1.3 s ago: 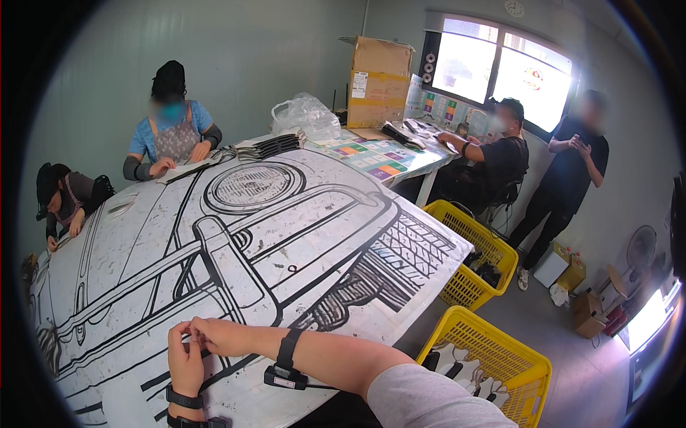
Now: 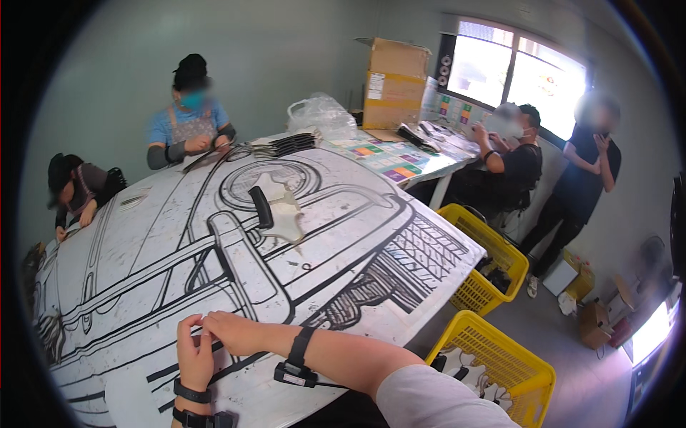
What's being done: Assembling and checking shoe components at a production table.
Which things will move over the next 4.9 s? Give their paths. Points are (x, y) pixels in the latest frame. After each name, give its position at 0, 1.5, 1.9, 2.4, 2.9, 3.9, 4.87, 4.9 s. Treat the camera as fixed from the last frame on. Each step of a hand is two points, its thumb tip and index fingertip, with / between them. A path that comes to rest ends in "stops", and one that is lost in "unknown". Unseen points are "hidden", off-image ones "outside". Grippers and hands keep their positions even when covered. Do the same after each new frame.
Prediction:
beige shoe upper with black collar: (279, 213) (273, 212) (238, 293) (93, 330) hidden hidden hidden hidden
beige shoe upper with black collar: hidden (205, 235) (205, 235) (205, 235) (205, 235) (207, 240) (253, 372) (252, 371)
left hand: (206, 330)/(199, 317) (247, 336)/(243, 319) (253, 321)/(283, 320) (82, 307)/(88, 303) (113, 289)/(102, 274) (194, 226)/(198, 232) (220, 379)/(229, 363) (218, 380)/(228, 363)
right hand: (223, 339)/(209, 331) (323, 197)/(325, 195) (322, 259)/(313, 248) (294, 336)/(280, 343) (289, 301)/(284, 301) (314, 274)/(310, 269) (308, 278)/(305, 267) (306, 281)/(303, 272)

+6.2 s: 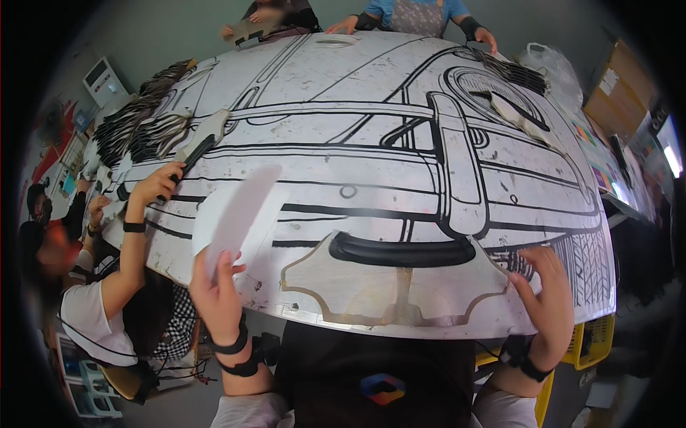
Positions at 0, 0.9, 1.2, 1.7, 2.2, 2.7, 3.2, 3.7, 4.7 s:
white curved heel stiffener: (242, 219) (406, 302) (402, 306) (399, 308) (397, 304) (397, 300) (405, 303) (402, 303) (408, 303)
left hand: (225, 255)/(224, 247) (362, 312)/(353, 286) (357, 316)/(348, 304) (354, 318)/(352, 307) (358, 314)/(364, 307) (356, 316)/(369, 306) (332, 321)/(338, 315) (329, 316)/(322, 321) (424, 325)/(442, 297)
right hand: (511, 284)/(522, 257) (434, 311)/(462, 317) (431, 314)/(457, 319) (427, 321)/(443, 340) (426, 318)/(433, 328) (408, 314)/(406, 287) (365, 308)/(368, 291) (356, 303)/(367, 290) (463, 328)/(460, 317)

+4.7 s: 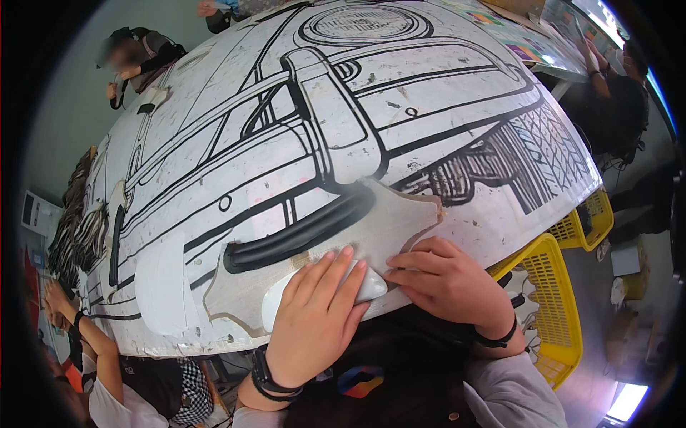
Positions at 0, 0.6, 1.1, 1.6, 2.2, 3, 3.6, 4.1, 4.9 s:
beige shoe upper with black collar: (316, 246) (316, 246) (316, 246) (307, 260) hidden (242, 55) (190, 97) (186, 40) (227, 56)
left hand: (358, 306)/(359, 269) (361, 287)/(352, 264) (349, 306)/(340, 289) (239, 389)/(183, 327) unknown
right hand: (409, 289)/(398, 279) (405, 293)/(398, 281) (387, 320)/(378, 284) (330, 233)/(313, 212) outside (298, 66)/(272, 28) (293, 81)/(207, 9) (327, 25)/outside (155, 117)/(173, 55)

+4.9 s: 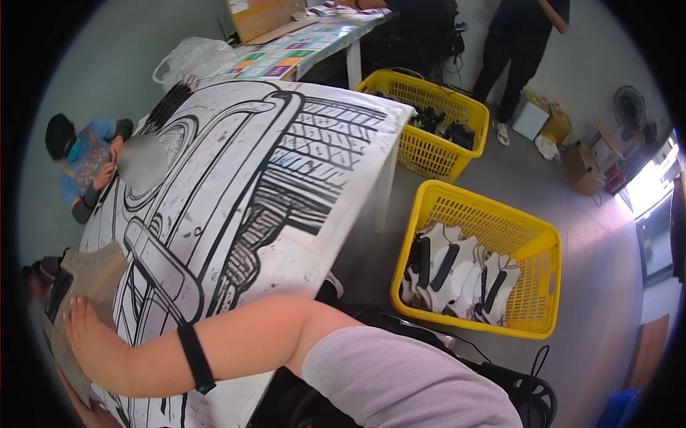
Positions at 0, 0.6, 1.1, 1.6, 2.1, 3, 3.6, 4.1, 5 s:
beige shoe upper with black collar: (88, 289) (88, 285) (95, 353) (92, 369) (98, 379) (98, 371) (99, 370) (86, 356) (62, 311)
right hand: (86, 350)/(67, 312) (84, 357)/(64, 318) (111, 367)/(86, 338) (115, 343)/(87, 330) (125, 348)/(101, 341) (127, 347)/(111, 345) (123, 343)/(103, 336) (107, 331)/(89, 324) (101, 288)/(67, 263)

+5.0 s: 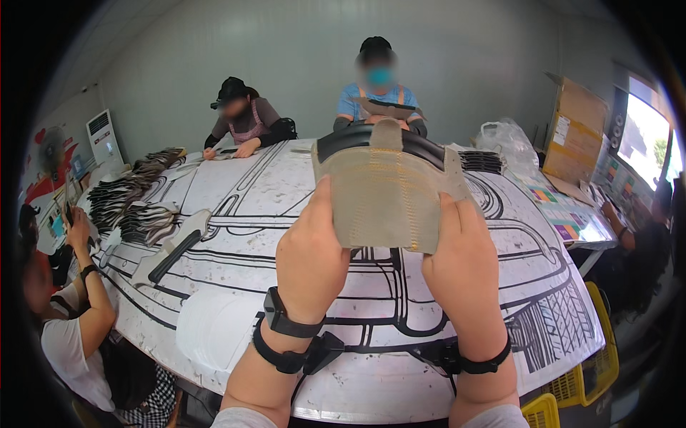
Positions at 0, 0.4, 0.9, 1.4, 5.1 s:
beige shoe upper with black collar: (386, 190) (376, 190) (394, 211) (387, 224) hidden
left hand: (341, 229)/(327, 177) (341, 227)/(334, 184) (379, 246)/(367, 245) (368, 257)/(363, 244) unknown
right hand: (437, 242)/(446, 191) (409, 247)/(419, 228) (399, 264)/(404, 260) (388, 273)/(389, 263) (591, 304)/(598, 302)

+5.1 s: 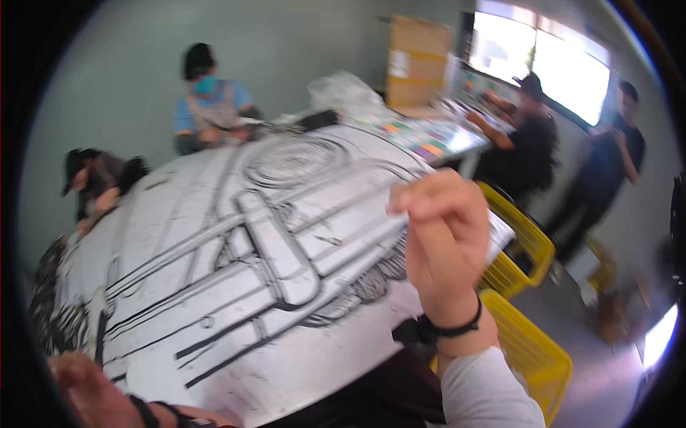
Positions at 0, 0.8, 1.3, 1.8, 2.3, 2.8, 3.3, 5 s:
right hand: (422, 217)/(427, 213) outside/(398, 427) outside (340, 426)/(360, 409) outside/(280, 427) outside outside outside

